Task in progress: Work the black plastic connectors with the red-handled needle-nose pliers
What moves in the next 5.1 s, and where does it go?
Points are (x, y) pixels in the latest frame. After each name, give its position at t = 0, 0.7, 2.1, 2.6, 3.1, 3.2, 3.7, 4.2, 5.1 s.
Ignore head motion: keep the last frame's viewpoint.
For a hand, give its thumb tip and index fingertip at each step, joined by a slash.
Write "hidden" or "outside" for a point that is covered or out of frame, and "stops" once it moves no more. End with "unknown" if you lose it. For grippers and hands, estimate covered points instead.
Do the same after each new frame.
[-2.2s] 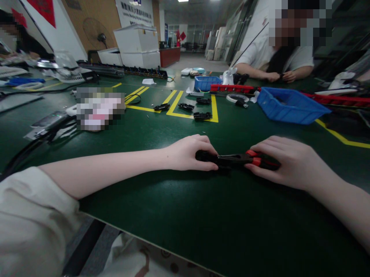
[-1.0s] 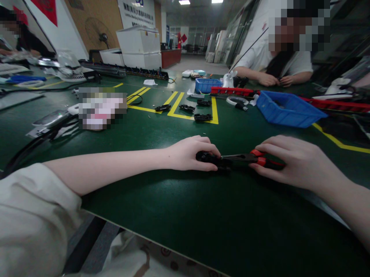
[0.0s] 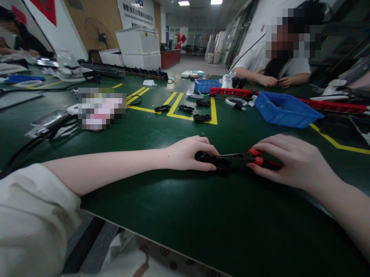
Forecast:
red-handled needle-nose pliers: (252, 158) (251, 159) (246, 157) (245, 159) (246, 152) (248, 152) (248, 148) stops
black plastic connector: (211, 160) (211, 161) (210, 162) (209, 160) (209, 159) (209, 158) (205, 150) stops
left hand: (214, 169)/(218, 160) (214, 170)/(219, 161) (212, 174)/(222, 157) (214, 171)/(220, 157) (215, 172)/(217, 156) (214, 169)/(216, 155) (209, 162)/(212, 148) (209, 162)/(215, 147) (209, 162)/(216, 143)
right hand: (250, 161)/(251, 155) (251, 162)/(254, 158) (245, 163)/(248, 156) (244, 165)/(243, 155) (246, 157)/(244, 146) (248, 158)/(246, 143) (253, 155)/(254, 141) (252, 154)/(255, 140) (255, 155)/(258, 140)

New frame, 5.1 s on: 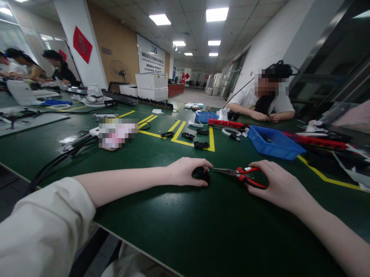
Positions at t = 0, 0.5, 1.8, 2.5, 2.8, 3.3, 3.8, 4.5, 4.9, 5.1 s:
red-handled needle-nose pliers: (239, 174) (242, 173) (239, 181) stops
left hand: (206, 186)/(212, 169) (206, 187)/(209, 175) (206, 199)/(212, 180) (206, 197)/(211, 181) stops
right hand: (246, 182)/(248, 169) (247, 179)/(249, 165) (242, 184)/(240, 170) (239, 186)/(240, 173) (238, 184)/(239, 171) (237, 187)/(238, 172) stops

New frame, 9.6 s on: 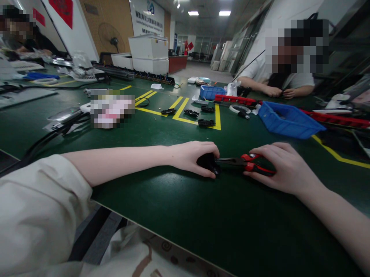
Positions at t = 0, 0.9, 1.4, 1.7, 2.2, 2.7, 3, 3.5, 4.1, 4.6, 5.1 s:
left hand: (213, 178)/(217, 162) (212, 177)/(226, 153) (213, 176)/(225, 153) (214, 176)/(224, 153) (216, 181)/(213, 160) (218, 179)/(211, 160) (217, 179)/(211, 161) (217, 179)/(212, 161) (217, 179)/(213, 161) (217, 180)/(214, 162) (216, 179)/(218, 162)

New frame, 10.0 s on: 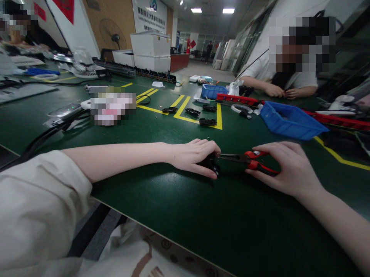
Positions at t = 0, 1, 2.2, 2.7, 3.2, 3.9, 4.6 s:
left hand: (216, 178)/(217, 159) (213, 170)/(212, 156) (204, 156)/(218, 161) (209, 175)/(217, 166) (212, 174)/(215, 165) (208, 171)/(220, 158) (207, 171)/(214, 160)

